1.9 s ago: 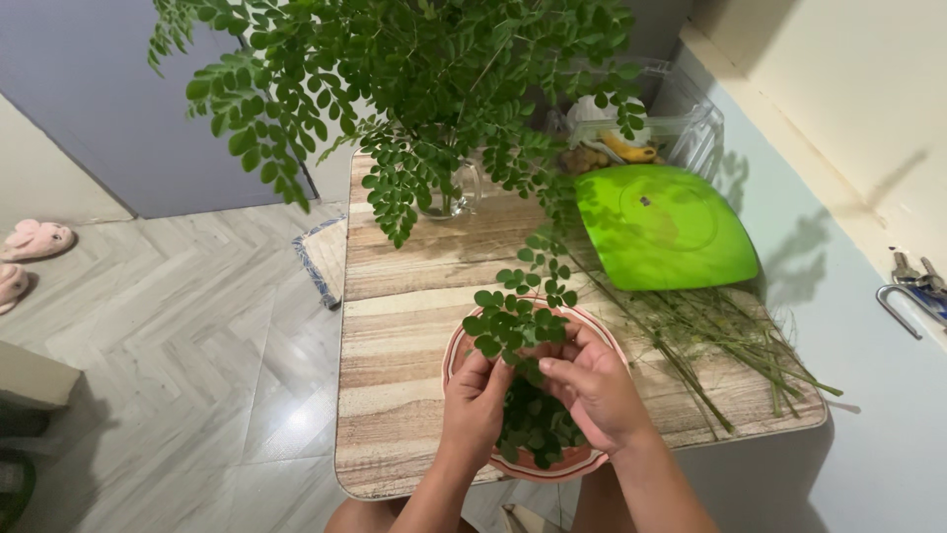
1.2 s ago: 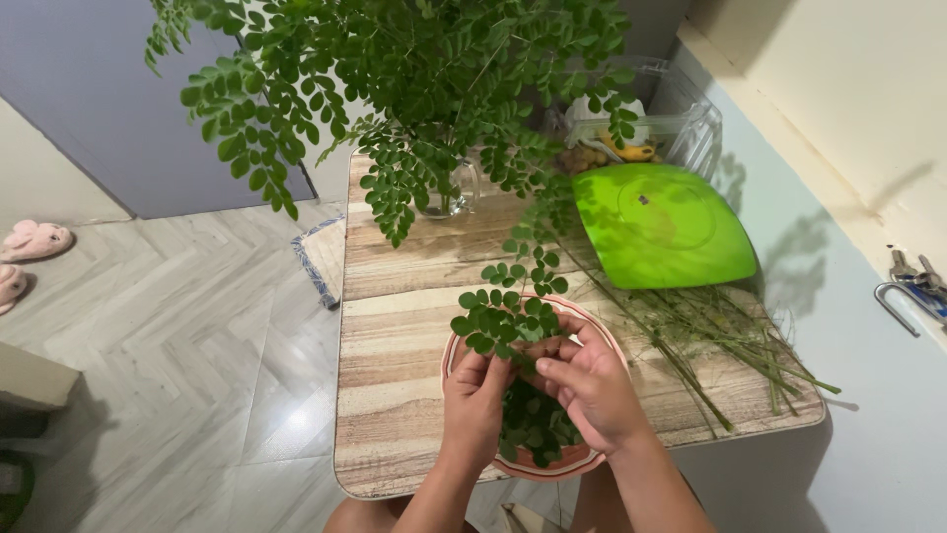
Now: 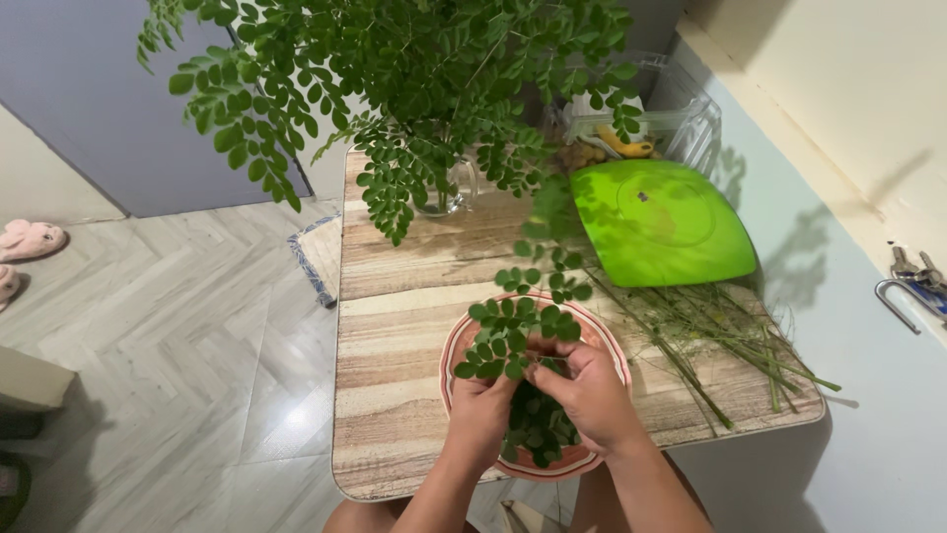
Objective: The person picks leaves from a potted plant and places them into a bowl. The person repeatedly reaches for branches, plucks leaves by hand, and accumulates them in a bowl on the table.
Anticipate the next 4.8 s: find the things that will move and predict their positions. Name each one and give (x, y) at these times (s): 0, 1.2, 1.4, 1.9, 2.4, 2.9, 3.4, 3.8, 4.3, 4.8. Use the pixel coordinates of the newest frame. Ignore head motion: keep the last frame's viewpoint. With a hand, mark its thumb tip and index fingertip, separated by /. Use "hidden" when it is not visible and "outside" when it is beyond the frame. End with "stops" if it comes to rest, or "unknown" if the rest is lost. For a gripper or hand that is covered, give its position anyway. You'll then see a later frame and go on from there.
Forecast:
small leafy moringa sprig: (533, 296) (577, 283) (577, 284) (585, 284) (597, 278) (603, 274) (604, 274) (593, 279) stops
left hand: (515, 359)/(529, 354) (506, 346)/(502, 340) (513, 350)/(499, 337) (520, 357)/(503, 345) (526, 361)/(520, 343) (535, 356)/(530, 341) (540, 357)/(532, 340) (529, 340)/(534, 333) (531, 339)/(532, 329) (548, 362)/(543, 365)
right hand: (531, 368)/(523, 343) (580, 335)/(567, 322) (577, 339)/(566, 323) (575, 338)/(565, 327) (588, 334)/(582, 324) (593, 331)/(588, 324) (594, 330)/(589, 325) (585, 336)/(574, 325) (587, 337)/(577, 332) (577, 341)/(575, 326)

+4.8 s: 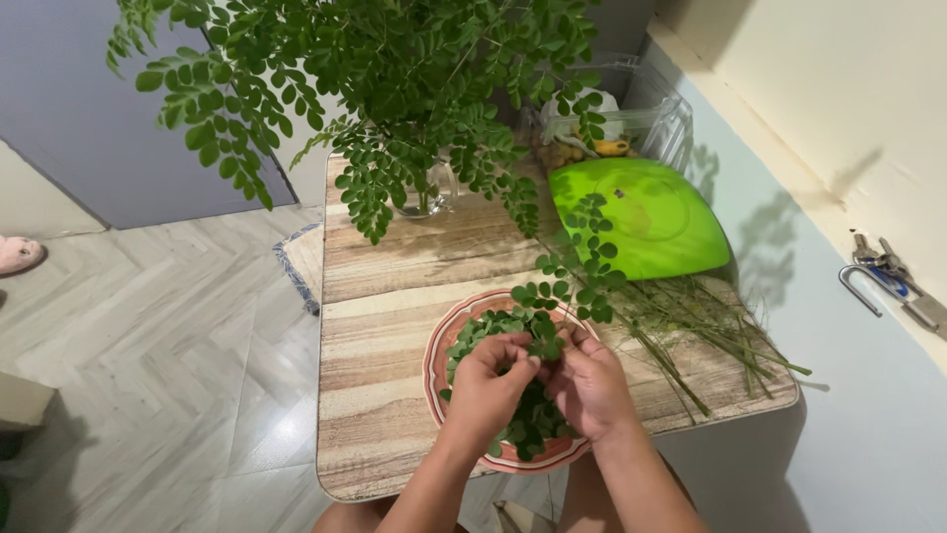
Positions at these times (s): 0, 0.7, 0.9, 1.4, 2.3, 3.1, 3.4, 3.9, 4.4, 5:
small leafy moringa sprig: (571, 278) (574, 271) (560, 275) (561, 272) (537, 281) (539, 272) (511, 281) (520, 278) (514, 276) (511, 276)
left hand: (531, 360)/(527, 364) (541, 365)/(533, 354) (537, 353)/(533, 349) (541, 354)/(535, 348) (521, 344)/(530, 349) (548, 329)/(554, 328) (518, 319)/(523, 319) (512, 320)/(517, 324) (504, 321)/(513, 322) (503, 324)/(510, 318)
right hand: (560, 340)/(557, 325) (565, 329)/(561, 320) (558, 339)/(550, 328) (557, 339)/(556, 329) (545, 347)/(531, 341) (548, 349)/(543, 349) (527, 349)/(523, 342) (519, 356)/(513, 342) (559, 317)/(550, 323) (549, 314)/(534, 317)

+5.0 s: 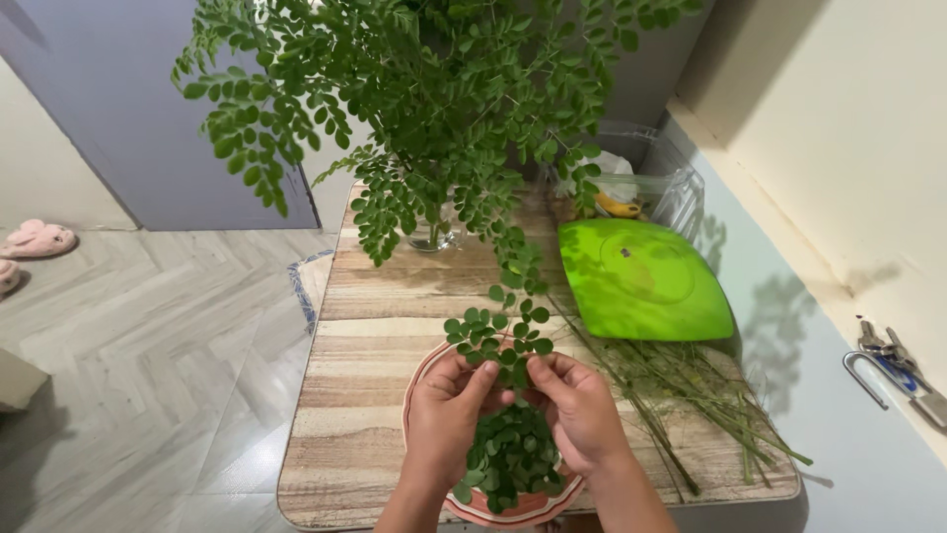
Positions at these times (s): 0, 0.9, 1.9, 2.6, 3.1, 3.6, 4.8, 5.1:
small leafy moringa sprig: (505, 318) (509, 327) (519, 341) (530, 340) (550, 340) (552, 336) (565, 328) (562, 335)
left hand: (490, 365)/(498, 360) (494, 371)/(500, 369) (504, 376)/(512, 382) (509, 379)/(515, 382) (494, 365)/(500, 365) (495, 357)/(499, 361) (503, 348)/(509, 356) (521, 360)/(520, 357)
right hand: (537, 361)/(523, 363) (532, 374)/(520, 377) (544, 370)/(528, 359) (528, 381)/(517, 373) (547, 374)/(542, 361) (550, 374)/(547, 354) (558, 378)/(558, 360) (555, 383)/(554, 363)

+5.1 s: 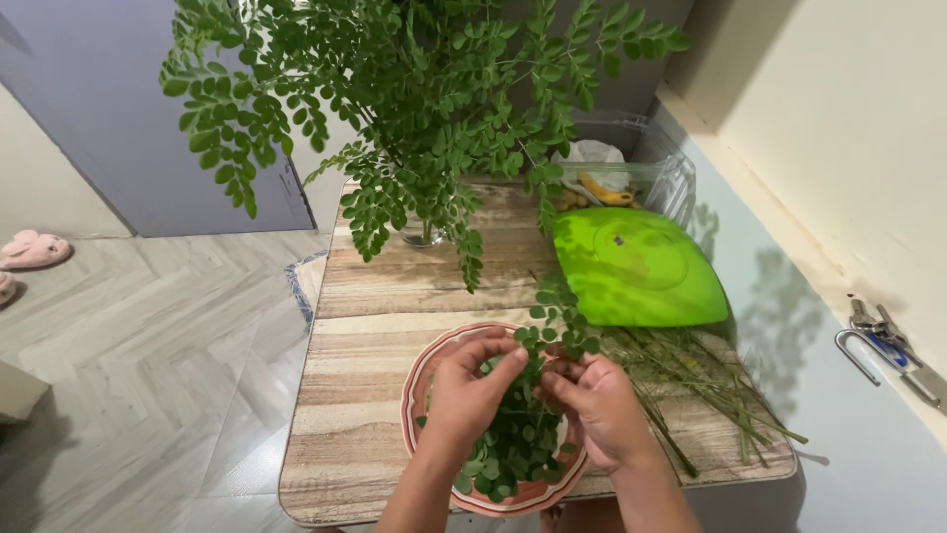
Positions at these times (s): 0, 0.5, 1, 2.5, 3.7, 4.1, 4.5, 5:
small leafy moringa sprig: (556, 326) (562, 323) (568, 321) (529, 334) (550, 337) (563, 329) (550, 327) (543, 332)
left hand: (516, 352)/(515, 350) (519, 367)/(518, 364) (529, 376)/(523, 365) (520, 385)/(516, 381) (505, 358)/(513, 357) (489, 350)/(501, 352) (519, 367)/(516, 368) (514, 357)/(515, 347)
right hand: (551, 374)/(550, 355) (556, 369)/(556, 349) (557, 367)/(556, 354) (530, 391)/(544, 354) (554, 374)/(540, 371) (565, 366)/(554, 372) (556, 367)/(547, 367) (550, 375)/(542, 374)

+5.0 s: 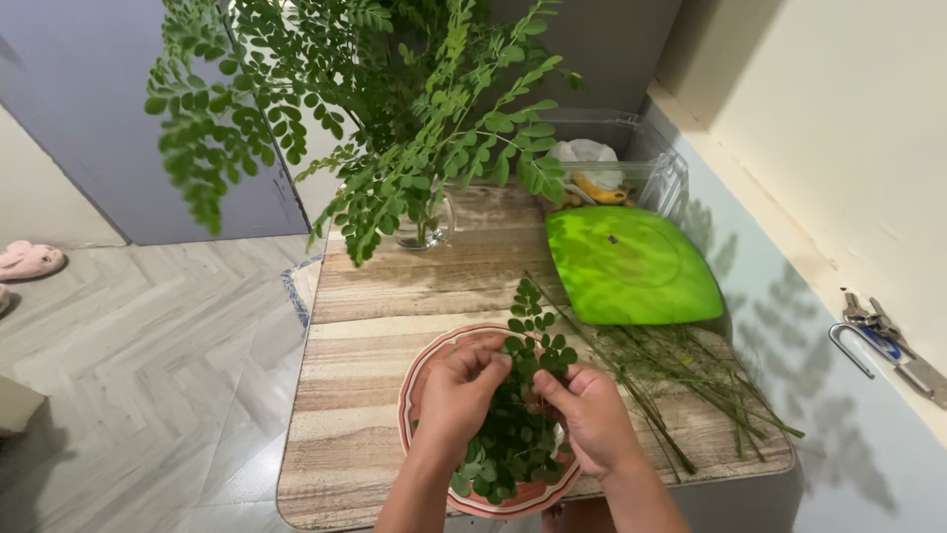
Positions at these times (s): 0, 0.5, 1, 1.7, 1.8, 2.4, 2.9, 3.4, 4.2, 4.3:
small leafy moringa sprig: (534, 333) (533, 331) (524, 340) (496, 342) (492, 342) (484, 342) stops
left hand: (505, 358)/(507, 349) (515, 377)/(513, 378) (507, 362)/(511, 366) (509, 371)/(515, 372) (506, 371)/(512, 372) (496, 364)/(508, 374) (496, 367)/(508, 382) (495, 369)/(511, 381) (500, 375)/(503, 388) (499, 376)/(503, 387)
right hand: (542, 375)/(534, 375) (540, 372)/(533, 371) (533, 380)/(527, 380) (515, 386)/(517, 361) (519, 384)/(521, 363) (530, 384)/(531, 351) (534, 384)/(532, 349) (543, 369)/(537, 352) (524, 362)/(516, 368) (526, 361)/(517, 368)

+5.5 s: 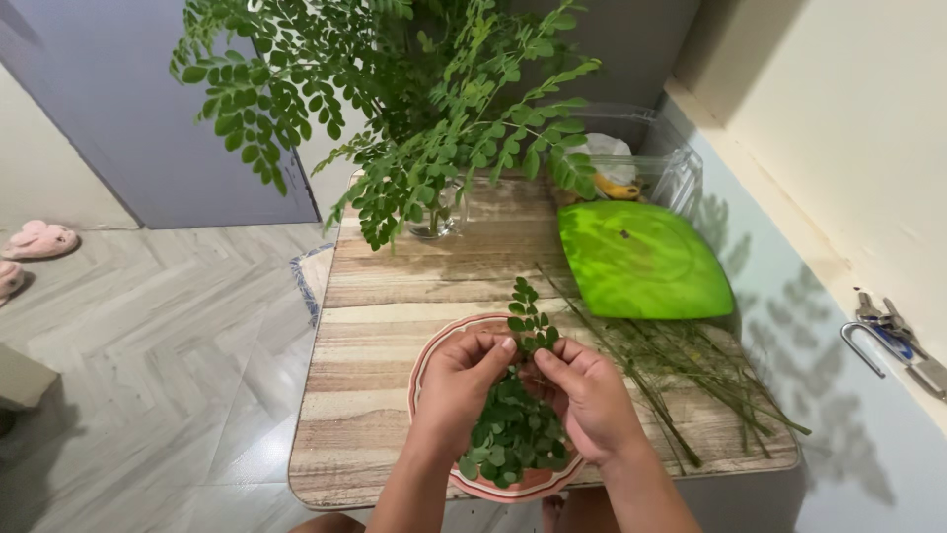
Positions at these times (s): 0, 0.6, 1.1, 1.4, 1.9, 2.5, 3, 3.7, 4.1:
small leafy moringa sprig: (530, 320) (549, 342) (537, 331) (537, 333) (524, 336) (516, 335) (518, 328) (516, 326) (511, 325)
left hand: (510, 343)/(517, 344) (511, 347)/(521, 355) (525, 359)/(526, 362) (527, 361)/(530, 359) (526, 357)/(529, 363) (525, 367)/(527, 361) (521, 359)/(528, 360) (516, 356)/(525, 364) (511, 360)/(517, 367)
right hand: (543, 353)/(532, 352) (554, 366)/(542, 355) (549, 362)/(539, 362) (549, 361)/(541, 360) (544, 369)/(541, 366) (540, 368)/(548, 362) (550, 358)/(539, 356) (537, 355)/(542, 331) (534, 345)/(526, 347)

